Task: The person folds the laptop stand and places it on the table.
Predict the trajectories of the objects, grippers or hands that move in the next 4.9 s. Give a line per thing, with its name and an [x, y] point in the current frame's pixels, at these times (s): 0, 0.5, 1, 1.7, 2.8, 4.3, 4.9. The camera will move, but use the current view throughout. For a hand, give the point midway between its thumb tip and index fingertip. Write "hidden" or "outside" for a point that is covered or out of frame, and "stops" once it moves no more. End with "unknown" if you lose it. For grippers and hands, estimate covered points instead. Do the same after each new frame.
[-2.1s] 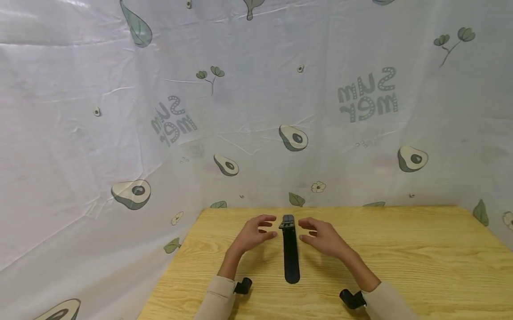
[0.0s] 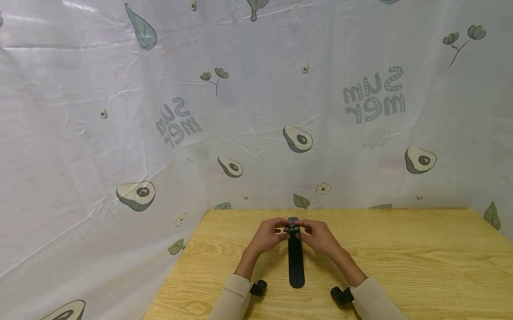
left hand: [285, 229] [285, 229] [282, 227] [283, 229] [283, 233] [282, 240] [282, 241]
right hand: [290, 228] [290, 228] [290, 226] [292, 227] [291, 231] [291, 239] [292, 239]

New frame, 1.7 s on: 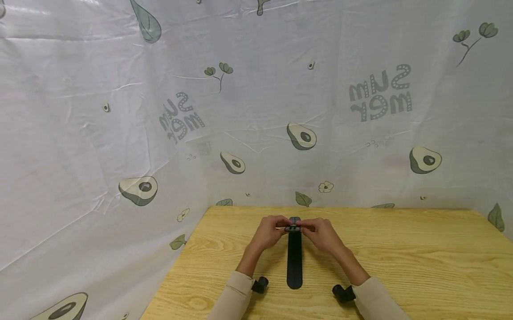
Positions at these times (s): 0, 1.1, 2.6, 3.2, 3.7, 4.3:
left hand: [285, 227] [284, 231] [283, 238] [284, 239] [284, 241] [288, 245]
right hand: [294, 225] [293, 229] [293, 237] [294, 236] [295, 240] [293, 245]

